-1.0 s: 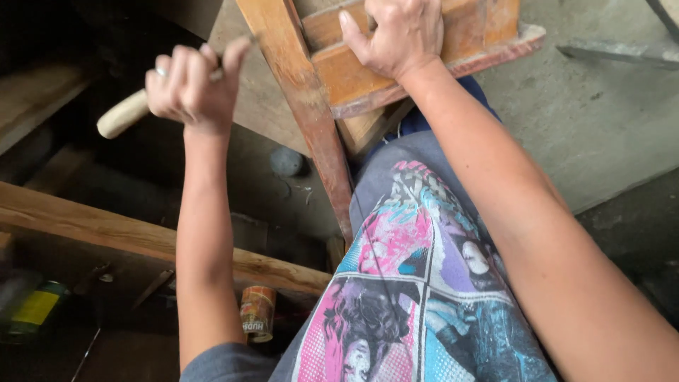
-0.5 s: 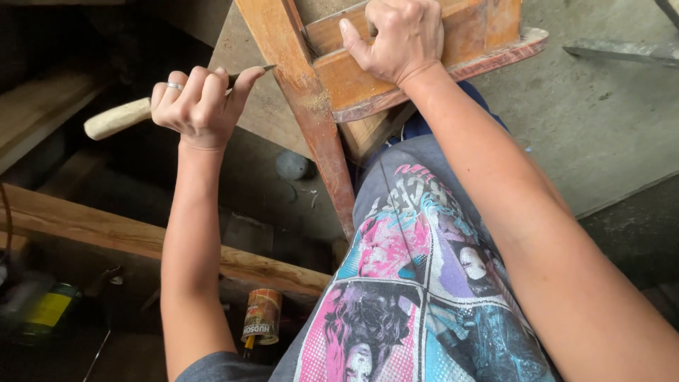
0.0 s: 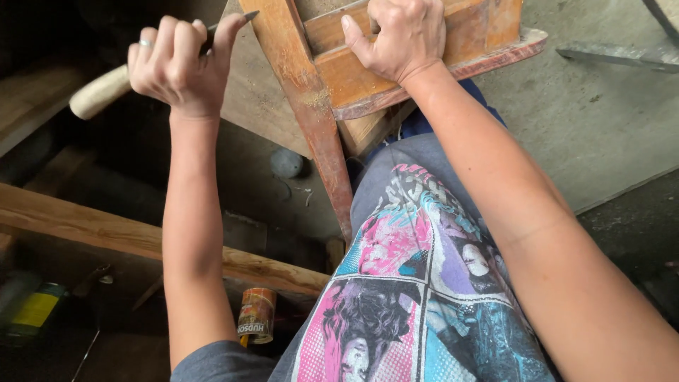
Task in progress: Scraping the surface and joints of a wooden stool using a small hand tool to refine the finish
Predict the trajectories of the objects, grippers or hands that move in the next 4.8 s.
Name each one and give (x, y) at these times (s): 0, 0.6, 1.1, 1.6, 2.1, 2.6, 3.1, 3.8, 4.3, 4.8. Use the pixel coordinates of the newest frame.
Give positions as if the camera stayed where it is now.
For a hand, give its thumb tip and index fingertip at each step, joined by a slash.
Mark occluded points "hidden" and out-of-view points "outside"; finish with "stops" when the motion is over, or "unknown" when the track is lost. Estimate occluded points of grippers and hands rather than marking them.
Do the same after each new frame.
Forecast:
wooden chair with worn varnish: (334, 74) (336, 75) (336, 75) (335, 76) (335, 78) (333, 77) (335, 75) (334, 81) (321, 150) (332, 107)
knife with pale wooden handle: (164, 64) (176, 85) (177, 82) (196, 98) (182, 91) (195, 109) (186, 94) (224, 184) (236, 188) outside
left hand: (249, 24)/(204, 52) (263, 52)/(216, 78) (260, 44)/(217, 67) (284, 71)/(237, 87) (270, 58)/(227, 83) (276, 85)/(232, 100) (271, 62)/(232, 86) (215, 178)/(228, 171) (170, 187)/(205, 138) (305, 131)/(303, 144)
right hand: (347, 20)/(386, 34) (344, 23)/(384, 37) (345, 22)/(381, 30) (346, 23)/(385, 34) (344, 27)/(383, 37) (344, 27)/(381, 34) (343, 27)/(381, 33) (340, 26)/(368, 32) (287, 120)/(291, 124) outside

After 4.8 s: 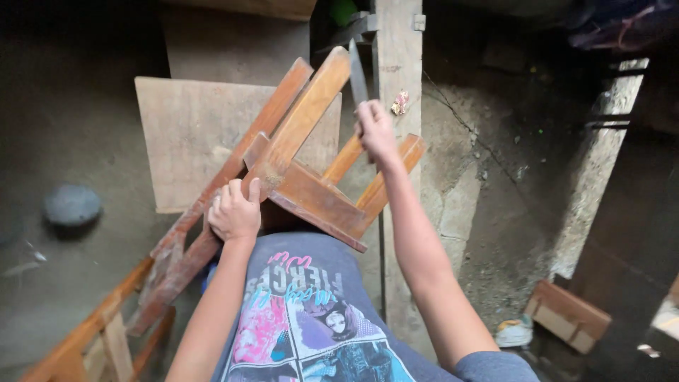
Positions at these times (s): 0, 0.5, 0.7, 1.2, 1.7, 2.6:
wooden chair with worn varnish: (286, 186) (260, 177) (247, 172) (258, 168) (287, 166) (310, 160)
knife with pale wooden handle: (363, 104) (349, 37) (353, 44) (339, 94) (387, 20) (373, 65)
left hand: (259, 182)/(239, 189) (265, 169)/(246, 186) (262, 169)/(247, 185) (266, 165)/(247, 178) (262, 165)/(247, 177) (309, 143)/(279, 132)
right hand: (360, 106)/(354, 116) (345, 38)/(362, 54) (343, 40)/(357, 59) (325, 94)/(332, 97) (381, 16)/(388, 34) (366, 60)/(376, 81)

